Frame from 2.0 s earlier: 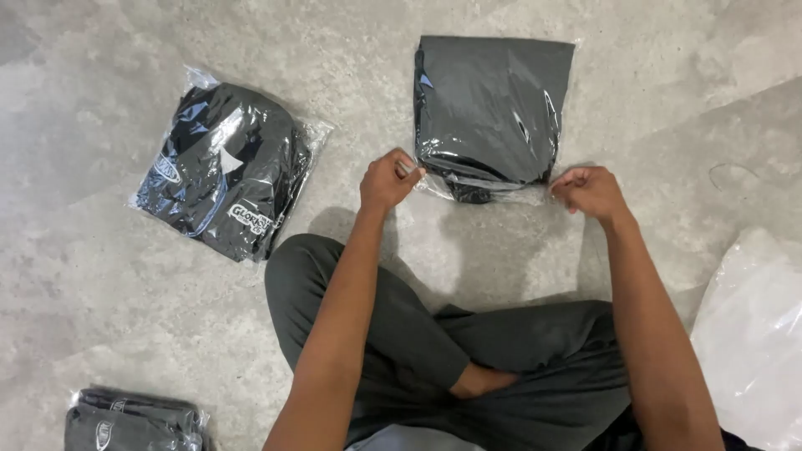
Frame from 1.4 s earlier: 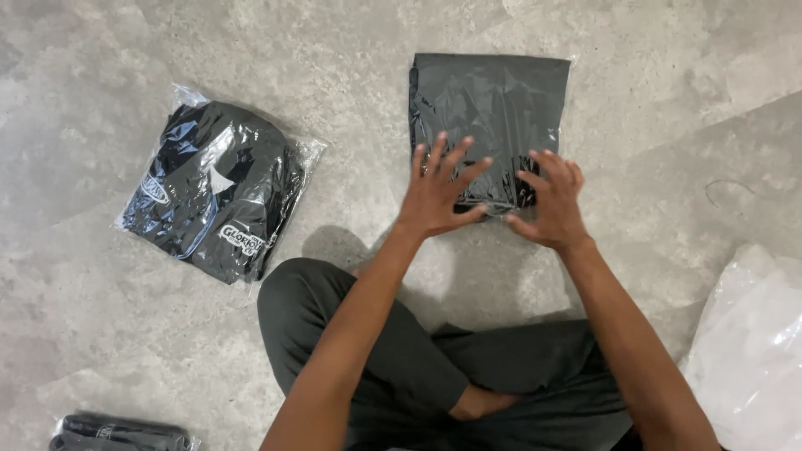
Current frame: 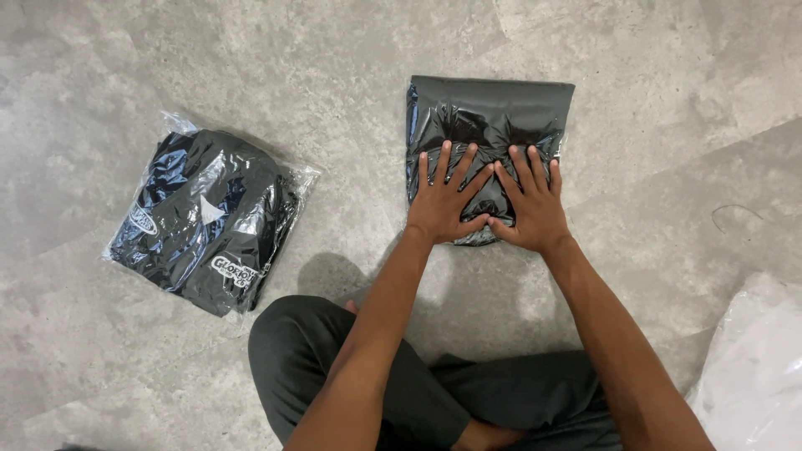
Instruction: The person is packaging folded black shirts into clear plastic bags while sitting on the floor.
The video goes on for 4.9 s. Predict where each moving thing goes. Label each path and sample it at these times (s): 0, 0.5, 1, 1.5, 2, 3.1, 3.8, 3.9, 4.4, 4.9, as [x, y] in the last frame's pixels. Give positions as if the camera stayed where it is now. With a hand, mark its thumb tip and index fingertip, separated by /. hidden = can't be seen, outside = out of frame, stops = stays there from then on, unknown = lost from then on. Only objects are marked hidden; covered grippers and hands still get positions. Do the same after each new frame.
black shirt packed in clear bag: [487, 158] [485, 159] [481, 155] [487, 148] [500, 206] [506, 206] [268, 159] [204, 176] [232, 208] [184, 228]
left hand: [491, 215]/[494, 165] [493, 214]/[493, 164] [506, 232]/[510, 187] [502, 232]/[525, 215] [397, 180]/[401, 168] [447, 218]/[414, 197] [180, 141]/[168, 130] [115, 155]/[106, 147] [172, 196]/[163, 181] [179, 208]/[151, 171]
right hand: [483, 219]/[494, 163] [490, 215]/[494, 166] [542, 121]/[583, 102] [530, 192]/[561, 171] [590, 278]/[559, 266] [569, 201]/[616, 199] [335, 183]/[344, 182] [269, 195]/[280, 199] [263, 239]/[296, 249] [178, 249]/[171, 190]

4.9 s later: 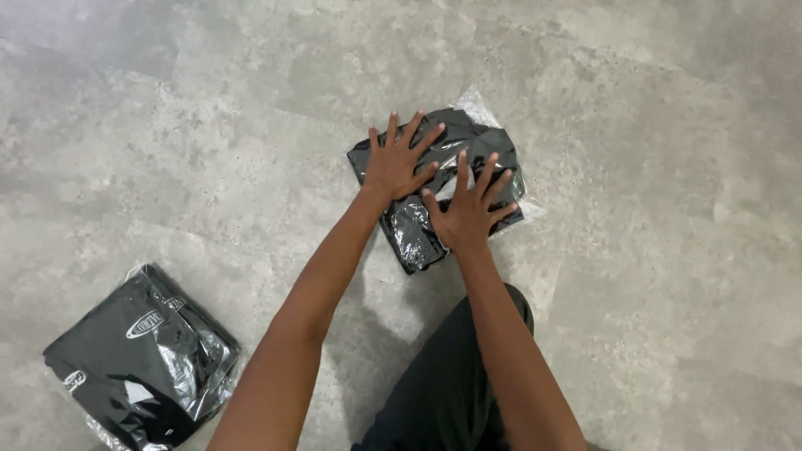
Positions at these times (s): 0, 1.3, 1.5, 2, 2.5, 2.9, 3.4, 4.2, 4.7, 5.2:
folded black shirt with logos: hidden hidden hidden outside outside outside outside outside [602, 348] [638, 364]
left hand: [440, 162]/[442, 124] [576, 305]/[587, 292] [612, 423]/[620, 417] outside outside outside outside outside/[667, 439] [562, 322]/[565, 300] [662, 430]/[685, 428]
right hand: [427, 190]/[467, 152] [571, 392]/[563, 375] [605, 444]/[606, 423] outside outside outside outside outside [631, 377]/[636, 375] outside

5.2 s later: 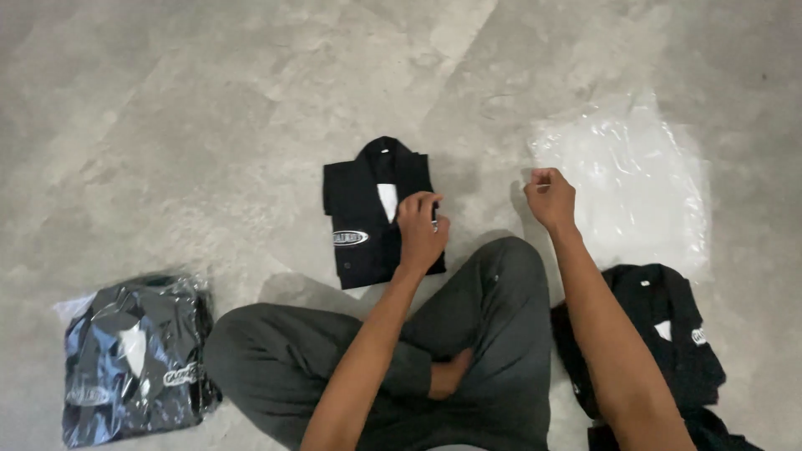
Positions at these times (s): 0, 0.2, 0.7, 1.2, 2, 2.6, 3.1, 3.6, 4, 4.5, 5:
clear plastic bag: [617, 188] [617, 188] [608, 158] [504, 147] [513, 156] [622, 166] [625, 185] [561, 160] [513, 166] [460, 200] [410, 194]
clear plastic bag: hidden hidden [616, 162] [511, 149] [518, 159] [627, 170] [631, 189] [600, 175] [607, 191] [626, 204] [631, 201]
left hand: [439, 217]/[441, 198] [523, 216]/[526, 207] [562, 231]/[543, 193] [437, 178]/[433, 167] [459, 198]/[453, 178] [577, 209]/[580, 215] [566, 206]/[560, 204] [483, 160]/[481, 156] [439, 159]/[441, 153] [383, 150]/[385, 146] [338, 158]/[340, 153]
right hand: [530, 185]/[535, 178] [546, 213]/[571, 201] [543, 171]/[547, 170] [470, 155]/[474, 154] [555, 179]/[565, 182] [675, 191]/[694, 195] [685, 202]/[700, 191] [634, 175]/[614, 184] [587, 214]/[603, 191] [585, 218]/[617, 206] [589, 214]/[615, 195]

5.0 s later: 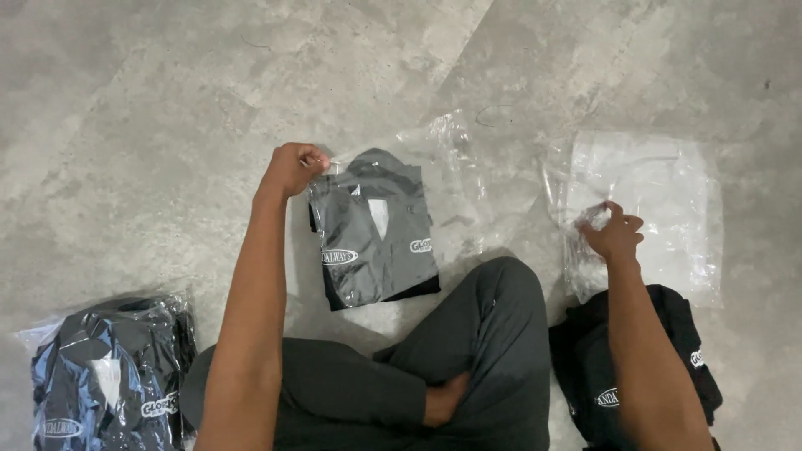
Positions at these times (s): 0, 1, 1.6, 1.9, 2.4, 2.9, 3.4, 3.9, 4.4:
folded black shirt with logos: [375, 232] [375, 232] [369, 236] [368, 236] [391, 160] [425, 174] [424, 172] [429, 179] [427, 196]
clear plastic bag: [399, 207] [325, 227] [307, 218] [303, 224] [254, 229] stops
left hand: [323, 167]/[325, 162] [246, 211]/[247, 200] [334, 200]/[322, 182] [360, 245]/[349, 220] [324, 239]/[309, 224] [315, 238]/[305, 227] [366, 199]/[361, 187] [395, 188]/[392, 192] [402, 196]/[392, 194]
right hand: [583, 227]/[610, 207] [483, 214]/[482, 198] [410, 229]/[434, 210] [389, 207]/[424, 201] [436, 170]/[439, 169] [472, 187]/[495, 164] [458, 191]/[486, 176] [461, 179]/[482, 179] [445, 203]/[463, 178]

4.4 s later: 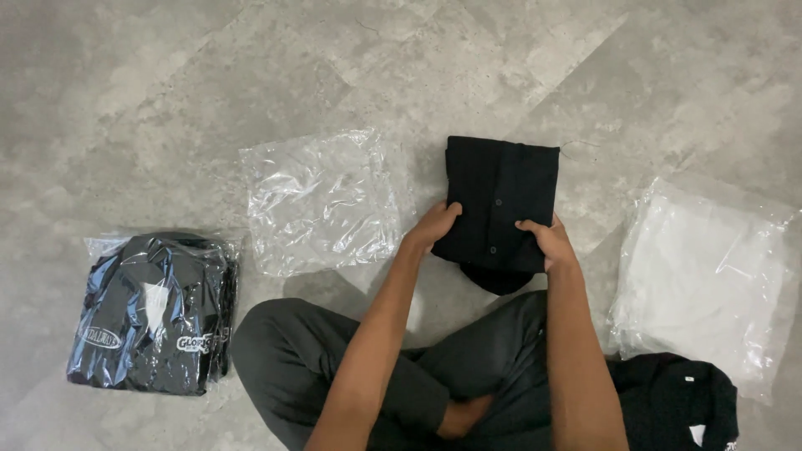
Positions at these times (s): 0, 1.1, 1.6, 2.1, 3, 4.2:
folded black shirt with logos: [499, 210] [502, 230] [482, 239] [475, 243] [432, 237] [428, 214]
clear plastic bag: [320, 203] [329, 185] [373, 150] [375, 147] [374, 149] [385, 151]
left hand: [476, 204]/[459, 200] [395, 220]/[386, 195] [404, 223]/[399, 210] [400, 213]/[397, 212] [402, 179]/[402, 178] [408, 225]/[392, 223]
right hand: [511, 222]/[532, 202] [488, 236]/[518, 207] [471, 251]/[488, 220] [463, 258]/[479, 224] [436, 261]/[441, 208] [430, 232]/[444, 187]

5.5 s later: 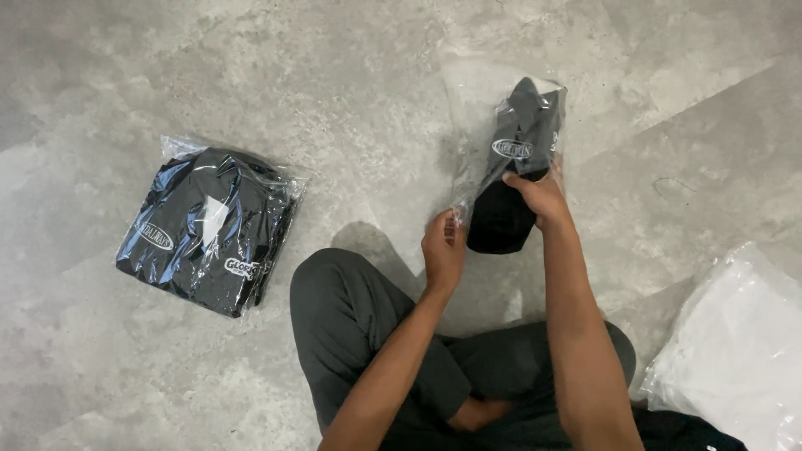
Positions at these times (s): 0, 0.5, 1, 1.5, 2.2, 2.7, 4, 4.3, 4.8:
folded black shirt with logos: [515, 167] [497, 144] [498, 145] [487, 147] [481, 127] [480, 128] [480, 131] [485, 137] [484, 137]
clear plastic bag: [504, 138] [494, 129] [498, 138] [488, 143] [482, 128] [482, 129] [483, 135] stops
left hand: [458, 224]/[454, 212] [453, 226]/[452, 218] [453, 225]/[451, 218] [447, 228]/[447, 224] [449, 228]/[443, 223] [430, 217]/[406, 209] [408, 220]/[422, 212] [424, 222]/[415, 221] [421, 203]/[416, 200]
right hand: [500, 166]/[535, 148] [482, 158]/[534, 112] [507, 128]/[517, 121] [443, 180]/[489, 143] [461, 160]/[475, 126] [558, 224]/[547, 212] [544, 231]/[549, 229] [542, 231]/[552, 230] [543, 209]/[545, 208]

